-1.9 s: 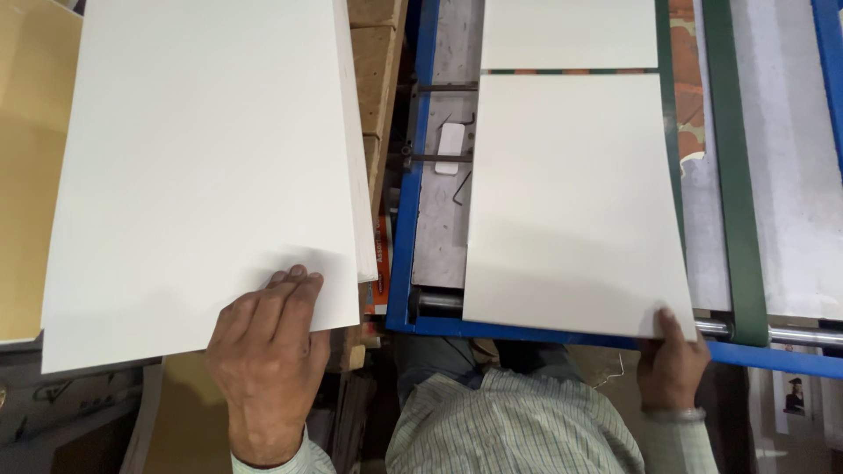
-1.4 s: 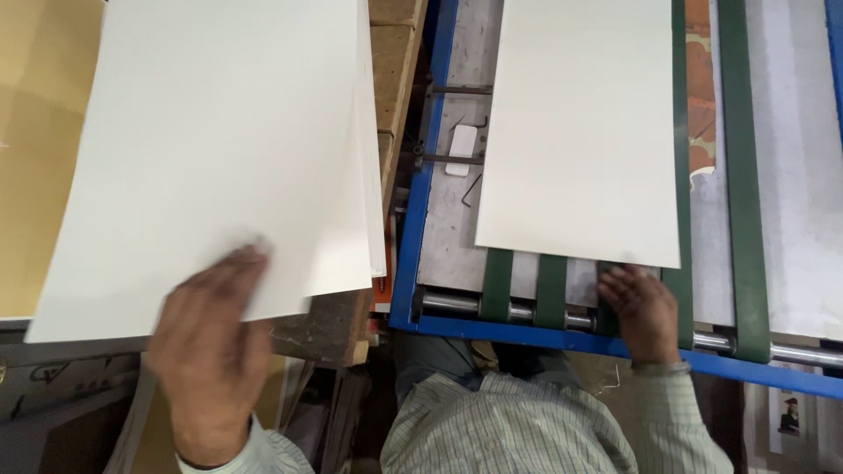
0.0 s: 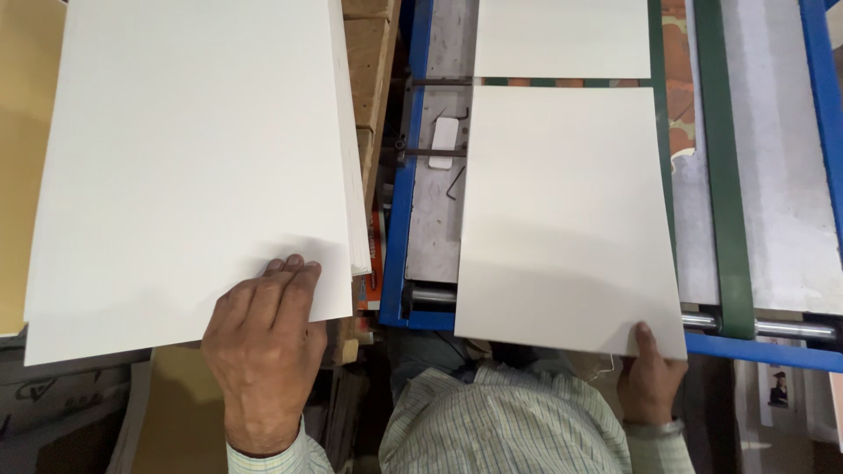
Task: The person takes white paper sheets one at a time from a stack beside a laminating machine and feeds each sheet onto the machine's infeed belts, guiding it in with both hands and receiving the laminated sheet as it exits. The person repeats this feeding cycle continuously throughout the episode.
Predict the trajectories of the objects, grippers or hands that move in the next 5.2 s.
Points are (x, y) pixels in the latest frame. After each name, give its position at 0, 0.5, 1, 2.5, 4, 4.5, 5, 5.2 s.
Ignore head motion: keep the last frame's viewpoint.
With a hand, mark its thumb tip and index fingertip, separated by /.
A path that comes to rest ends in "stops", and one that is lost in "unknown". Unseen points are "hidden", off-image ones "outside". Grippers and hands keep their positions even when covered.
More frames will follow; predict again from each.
white paper sheet: (566, 213) (563, 124) (563, 124) hidden hidden hidden hidden hidden
white paper sheet: (192, 158) (169, 170) (368, 184) (555, 39) (555, 39) (555, 39) hidden hidden
white paper sheet: hidden hidden (133, 181) (183, 168) (564, 212) (555, 135) stops
white paper sheet: hidden hidden hidden hidden (193, 173) (190, 181) (331, 211) (383, 206)
left hand: (304, 299)/(310, 266) (248, 278)/(250, 239) (513, 340)/(492, 287) (257, 303)/(258, 254) (304, 301)/(310, 271) (303, 298)/(297, 261) (499, 352)/(489, 298) (430, 347)/(401, 292)
right hand: (642, 324)/(643, 314) (593, 254)/(577, 253) (548, 268)/(528, 241) (604, 257)/(587, 256) (637, 328)/(642, 313) (606, 261)/(588, 260) (522, 294)/(490, 269) (581, 257)/(563, 243)

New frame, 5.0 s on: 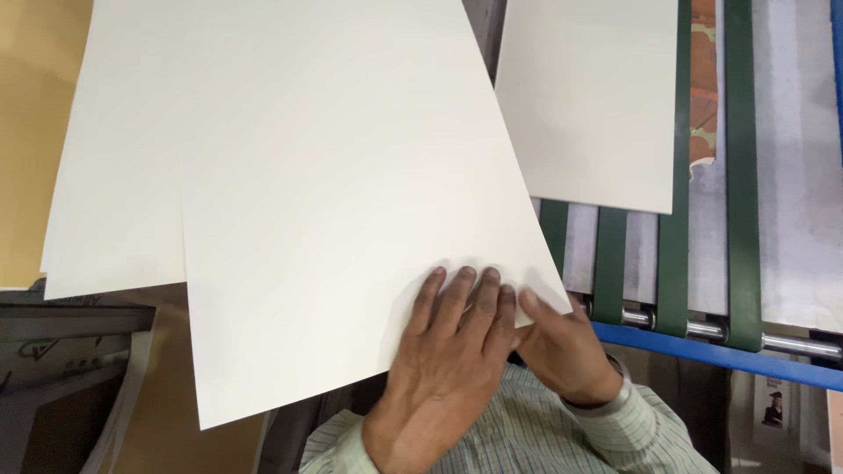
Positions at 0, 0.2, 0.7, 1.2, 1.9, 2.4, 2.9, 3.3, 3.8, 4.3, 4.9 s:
white paper sheet: (356, 184) (404, 186) (590, 203) (580, 189) (604, 43) (604, 43) (604, 43) (604, 43) hidden hidden hidden
white paper sheet: (125, 151) (125, 151) (219, 144) (224, 140) (355, 162) (577, 150) (579, 235) (583, 175) (605, 43) stops
white paper sheet: hidden hidden hidden hidden (120, 147) (224, 138) (222, 147) (223, 137) (277, 158) (517, 159) (575, 238)
white paper sheet: hidden hidden hidden hidden hidden hidden hidden hidden (91, 173) (91, 173) (221, 143)
left hand: (504, 345)/(497, 290) (436, 333)/(411, 277) (319, 267)/(323, 237) (303, 285)/(314, 248) (436, 314)/(443, 265) (341, 257)/(333, 210) (309, 283)/(320, 251) (323, 285)/(321, 245) (368, 298)/(371, 247) (364, 272)/(341, 223) (310, 282)/(319, 247)
right hand: (529, 290)/(499, 264) (589, 259)/(571, 245) (675, 324)/(677, 308) (659, 298)/(652, 293) (549, 314)/(521, 270) (660, 263)/(669, 254) (638, 366)/(646, 350) (637, 278)/(635, 269) (550, 297)/(521, 278) (631, 254)/(633, 237) (635, 359)/(640, 345)

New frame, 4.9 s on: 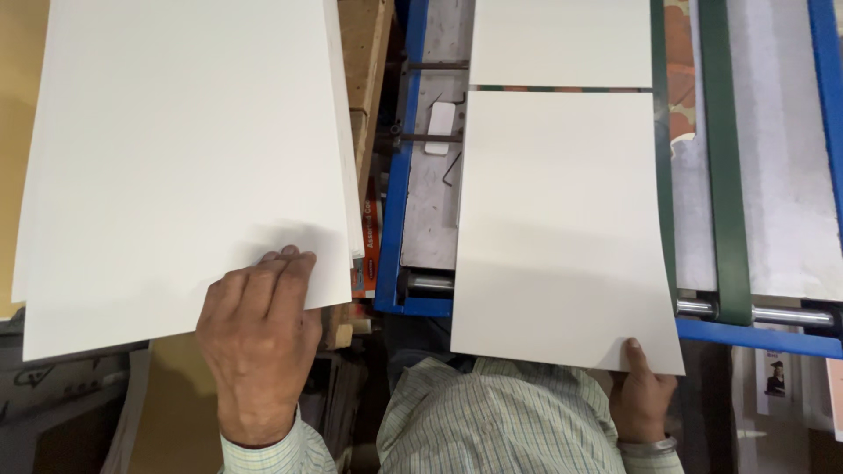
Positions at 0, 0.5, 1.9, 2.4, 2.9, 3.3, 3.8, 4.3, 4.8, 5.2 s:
white paper sheet: (564, 224) (564, 151) (558, 25) (558, 25) hidden hidden hidden hidden hidden hidden
white paper sheet: (188, 158) (190, 162) (567, 210) (564, 164) (560, 24) (560, 24) (560, 24) (560, 24) hidden hidden
white paper sheet: hidden hidden (185, 166) (188, 166) (260, 187) (371, 213) (561, 203) (563, 184) (565, 112) (565, 112)
white paper sheet: hidden hidden hidden hidden (58, 209) (58, 209) (192, 163) (193, 161) (158, 165) (357, 173)
left hand: (296, 290)/(302, 254) (317, 302)/(306, 253) (328, 295)/(318, 255) (337, 310)/(316, 250) (401, 306)/(404, 240) (415, 306)/(376, 252) (314, 266)/(312, 248) (307, 291)/(307, 243) (221, 293)/(217, 231) (517, 341)/(486, 277)
right hand: (633, 340)/(638, 326) (625, 246)/(613, 238) (655, 329)/(659, 313) (641, 257)/(631, 256) (538, 291)/(508, 269) (600, 254)/(586, 237) (674, 319)/(671, 307) (658, 285)/(652, 276) (578, 269)/(561, 261) (525, 274)/(503, 251)

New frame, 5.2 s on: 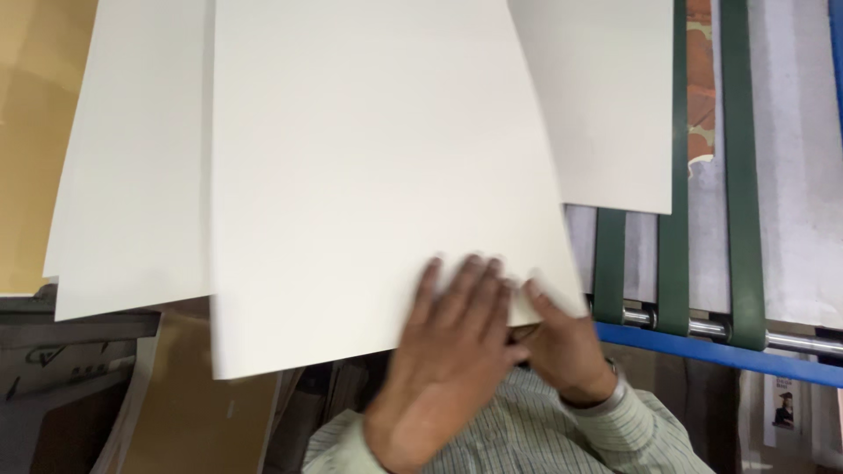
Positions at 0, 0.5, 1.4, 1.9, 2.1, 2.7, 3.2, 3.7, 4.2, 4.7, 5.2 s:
white paper sheet: (382, 171) (592, 181) (580, 160) (619, 107) (619, 107) (619, 107) (619, 107) hidden hidden hidden hidden
white paper sheet: (145, 151) (218, 149) (216, 154) (386, 172) (477, 157) (581, 235) (581, 189) (570, 40) stops
white paper sheet: hidden hidden hidden (148, 164) (148, 164) (227, 157) (233, 155) (300, 173) (444, 158) (603, 200) (586, 196)
white paper sheet: hidden hidden hidden hidden hidden hidden hidden hidden (168, 163) (212, 143) (225, 152)
left hand: (526, 349)/(498, 284) (348, 261)/(341, 227) (305, 293)/(305, 240) (523, 357)/(511, 291) (439, 314)/(404, 256) (341, 282)/(319, 236) (341, 282)/(323, 235) (406, 287)/(402, 223) (552, 318)/(523, 262) (329, 238)/(310, 181) (319, 258)/(325, 244)
right hand: (535, 284)/(514, 260) (671, 289)/(676, 274) (618, 275)/(602, 270) (533, 309)/(510, 270) (599, 267)/(594, 254) (656, 360)/(655, 348) (651, 292)/(653, 279) (564, 286)/(536, 271) (572, 246)/(552, 231) (663, 315)/(671, 298) (629, 305)/(641, 290)

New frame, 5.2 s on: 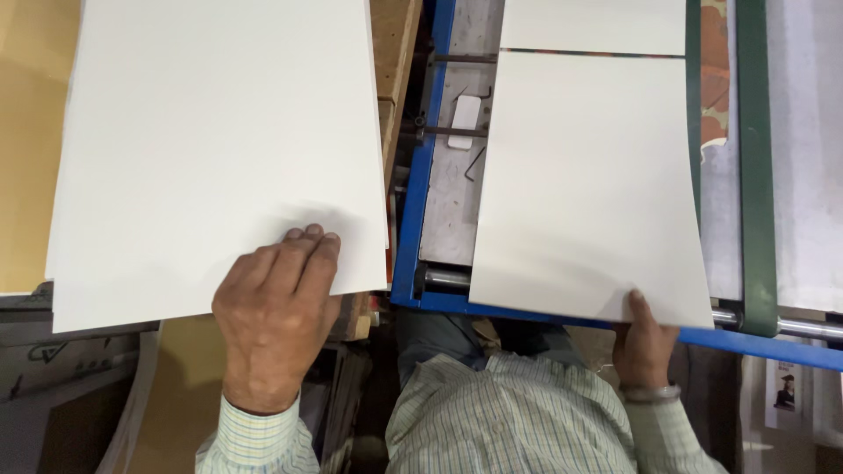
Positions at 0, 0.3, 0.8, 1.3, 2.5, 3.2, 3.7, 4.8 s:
white paper sheet: (591, 182) (586, 141) outside outside outside hidden hidden hidden
white paper sheet: (221, 145) (221, 128) (351, 162) (577, 144) (657, 28) (657, 28) (657, 28) hidden
white paper sheet: hidden hidden (114, 123) (222, 103) (202, 112) (534, 139) (582, 232) (606, 10)
white paper sheet: hidden hidden hidden hidden (335, 200) (222, 103) (221, 130) (383, 173)
left hand: (322, 252)/(328, 237) (330, 281)/(325, 241) (462, 313)/(465, 254) (343, 247)/(327, 198) (254, 264)/(257, 214) (345, 260)/(317, 210) (312, 278)/(314, 242) (539, 337)/(521, 279)
right hand: (634, 292)/(646, 276) (612, 246)/(592, 243) (523, 303)/(489, 287) (661, 240)/(667, 234) (584, 272)/(563, 266) (637, 245)/(638, 235) (647, 352)/(652, 341) (541, 277)/(516, 250)

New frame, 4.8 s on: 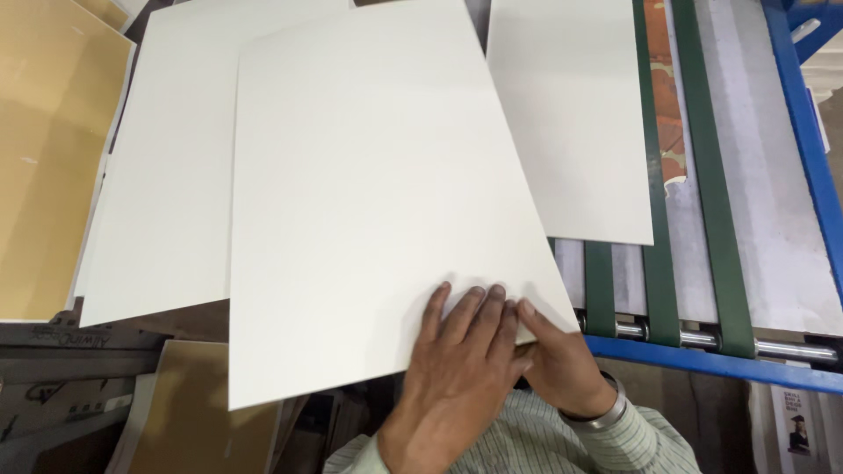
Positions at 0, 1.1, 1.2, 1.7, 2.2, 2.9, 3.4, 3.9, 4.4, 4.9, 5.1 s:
white paper sheet: (375, 198) (568, 239) (567, 223) (572, 91) (572, 91) (572, 91) (572, 91) hidden hidden hidden hidden
white paper sheet: (171, 165) (239, 160) (241, 159) (233, 155) (419, 194) (570, 254) (565, 201) (549, 97) stops
white paper sheet: hidden hidden hidden hidden (181, 164) (228, 171) (234, 181) (262, 195) (505, 181) (578, 254) (572, 261)
white paper sheet: hidden hidden hidden hidden hidden hidden hidden hidden (248, 174) (244, 192) (239, 189)
left hand: (527, 360)/(508, 305) (315, 275)/(320, 247) (316, 272)/(319, 244) (299, 267)/(300, 233) (476, 347)/(461, 293) (313, 299)/(314, 257) (346, 330)/(325, 276) (354, 315)/(350, 247) (381, 290)/(352, 239) (340, 305)/(326, 272) (321, 310)/(320, 275)
right hand: (530, 307)/(506, 283) (639, 334)/(641, 325) (638, 309)/(642, 299) (600, 288)/(581, 283) (546, 290)/(531, 270) (650, 371)/(657, 354) (633, 302)/(632, 290) (558, 306)/(531, 293) (625, 263)/(623, 249) (665, 378)/(672, 360) (654, 381)/(662, 365)

